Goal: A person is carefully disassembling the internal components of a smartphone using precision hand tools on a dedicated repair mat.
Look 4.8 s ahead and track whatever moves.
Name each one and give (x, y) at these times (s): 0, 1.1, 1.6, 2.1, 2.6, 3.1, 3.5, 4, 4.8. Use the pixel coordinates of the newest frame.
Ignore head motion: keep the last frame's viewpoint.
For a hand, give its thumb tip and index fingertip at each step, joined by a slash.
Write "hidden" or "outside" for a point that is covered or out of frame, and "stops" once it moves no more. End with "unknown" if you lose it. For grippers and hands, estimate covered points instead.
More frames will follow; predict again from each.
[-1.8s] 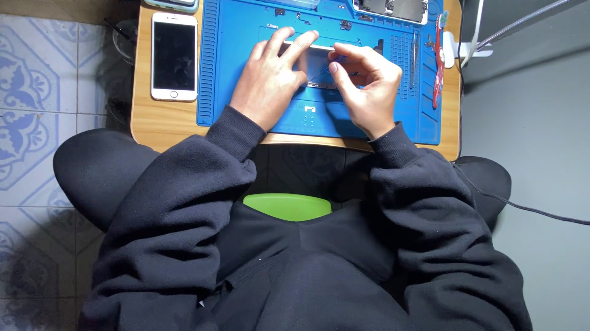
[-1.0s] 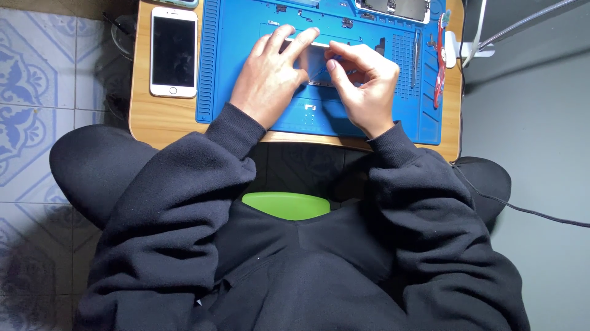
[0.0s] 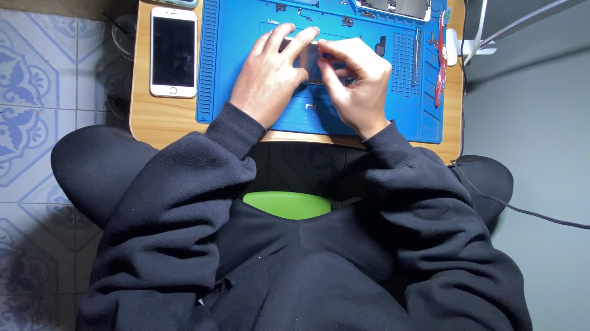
blue precision screwdriver: (319, 61) (387, 43) (389, 42) (389, 41) (377, 54) (365, 64) (365, 64) outside hidden
left hand: (306, 76)/(302, 76) (297, 83)/(299, 70) (292, 88)/(285, 89) (289, 85)/(291, 84) (312, 87)/(312, 79) (333, 83)/(332, 83) (330, 82)/(330, 80) (328, 84)/(324, 84) (326, 75)/(323, 74)
right hand: (320, 59)/(318, 43) (403, 27)/(409, 15) (406, 26)/(413, 13) (405, 27)/(413, 13) (394, 37)/(400, 27) (377, 50)/(383, 39) (379, 49)/(384, 43) outside outside

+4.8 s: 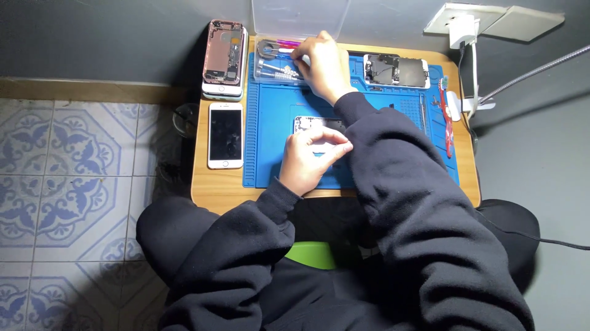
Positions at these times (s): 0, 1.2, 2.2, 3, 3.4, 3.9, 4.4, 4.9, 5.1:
metal tweezers: hidden hidden (421, 123) (409, 146) (403, 146) (400, 145) (404, 144) (400, 84) (388, 70)
left hand: (350, 146)/(347, 144) (349, 143)/(347, 141) (354, 152)/(352, 147) (361, 158)/(357, 156) (360, 159)/(358, 157) (359, 159)/(358, 159) (359, 157)/(359, 153) (344, 145)/(340, 145) (334, 141)/(329, 139)
right hand: (299, 59)/(295, 57) (425, 115)/(427, 111) (407, 123)/(406, 118) (398, 143)/(389, 148) (390, 143)/(384, 149) (385, 144)/(379, 148) (389, 141)/(382, 146) (382, 80)/(380, 84) (372, 68)/(369, 71)

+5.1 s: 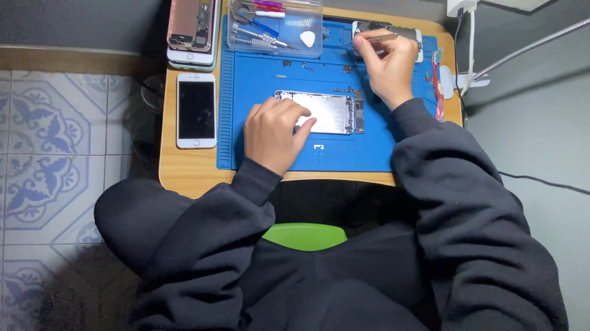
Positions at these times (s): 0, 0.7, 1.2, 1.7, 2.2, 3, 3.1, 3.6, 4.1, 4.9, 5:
metal tweezers: (374, 40) (359, 45) (358, 43) (359, 43) (360, 42) (359, 42) (360, 43) (392, 54) (438, 88) (417, 94) (416, 92)
left hand: (314, 119)/(308, 118) (324, 126)/(312, 123) (326, 126)/(313, 123) (326, 127)/(313, 123) (325, 128)/(313, 123) (324, 127)/(312, 124) (324, 127)/(311, 124) (309, 118)/(304, 115) (311, 121)/(308, 120) (305, 117)/(304, 114) (304, 118)/(301, 111)
right hand: (357, 37)/(354, 41) (345, 42)/(343, 47) (344, 42)/(342, 45) (345, 41)/(343, 46) (346, 40)/(345, 48) (345, 41)/(343, 46) (345, 41)/(344, 48) (380, 49)/(377, 50) (435, 78)/(427, 74) (417, 96)/(419, 80) (425, 89)/(422, 79)

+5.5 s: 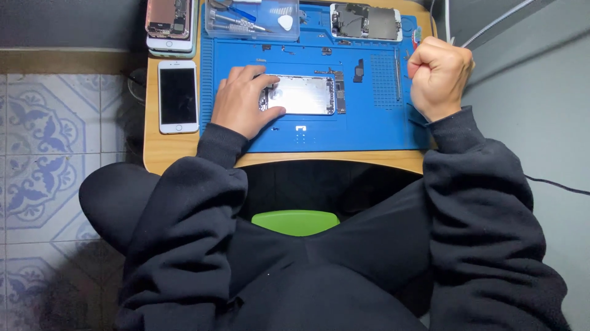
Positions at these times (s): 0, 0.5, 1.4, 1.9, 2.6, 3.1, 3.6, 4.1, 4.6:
blue precision screwdriver: (245, 15) (245, 15) (245, 15) (245, 15) hidden hidden (275, 8) (320, 87) (313, 106)
left hand: (283, 110)/(275, 81) (283, 108)/(283, 63) (264, 99)/(279, 74) (282, 105)/(282, 103) (282, 103)/(281, 109) (281, 104)/(280, 112) (280, 105)/(281, 109) (284, 106)/(282, 107) (284, 102)/(281, 106)
right hand: (425, 67)/(414, 78) (409, 43)/(399, 75) (333, 81)/(332, 77) (332, 81)/(332, 72) (246, 10)/(262, 11) (249, 9)/(261, 11) (264, 3)/(270, 1) (327, 84)/(329, 79) (319, 98)/(319, 94)

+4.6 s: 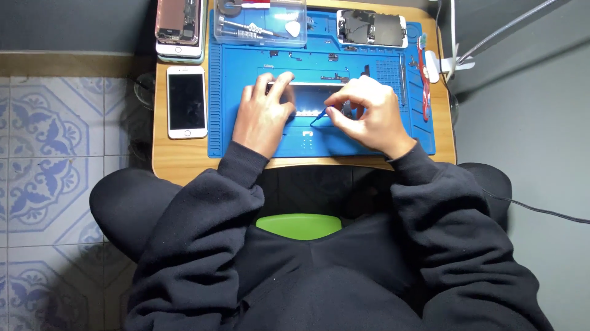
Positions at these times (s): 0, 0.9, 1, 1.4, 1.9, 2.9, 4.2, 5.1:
blue precision screwdriver: (323, 114) (306, 98) (305, 98) (302, 98) (302, 98) hidden hidden hidden
left hand: (292, 109)/(290, 113) (283, 104)/(282, 110) (283, 101)/(280, 109) (283, 102)/(280, 111) (283, 105)/(281, 114) (293, 105)/(290, 101) stops
right hand: (329, 106)/(328, 102) (306, 99)/(318, 87) (304, 98)/(317, 88) (301, 100)/(314, 89) (301, 100)/(314, 88) (295, 97)/(301, 90) (299, 96)/(296, 86) (298, 102)/(294, 86)

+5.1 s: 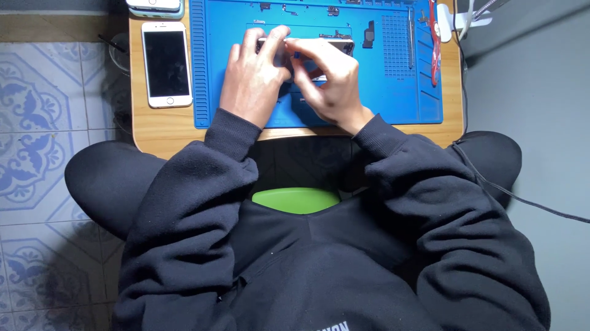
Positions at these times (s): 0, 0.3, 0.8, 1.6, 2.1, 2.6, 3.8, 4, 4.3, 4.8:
blue precision screwdriver: hidden (296, 55) (299, 55) (334, 50) (361, 44) (357, 47) (356, 47) (344, 57) (335, 65) (350, 49)
left hand: (287, 72)/(281, 63) (288, 70)/(280, 64) (284, 72)/(278, 79) (278, 61)/(281, 58) (274, 77)/(279, 67) (274, 83)/(276, 77) (282, 57)/(284, 54) (292, 68)/(292, 62) (302, 80)/(302, 71) (295, 67)/(297, 65)
right hand: (293, 61)/(288, 41) (295, 55)/(291, 40) (303, 58)/(296, 42) (332, 51)/(337, 29) (365, 39)/(377, 19) (363, 42)/(374, 20) (365, 41)/(377, 26) (349, 54)/(361, 44) (341, 61)/(352, 55) (362, 36)/(364, 40)

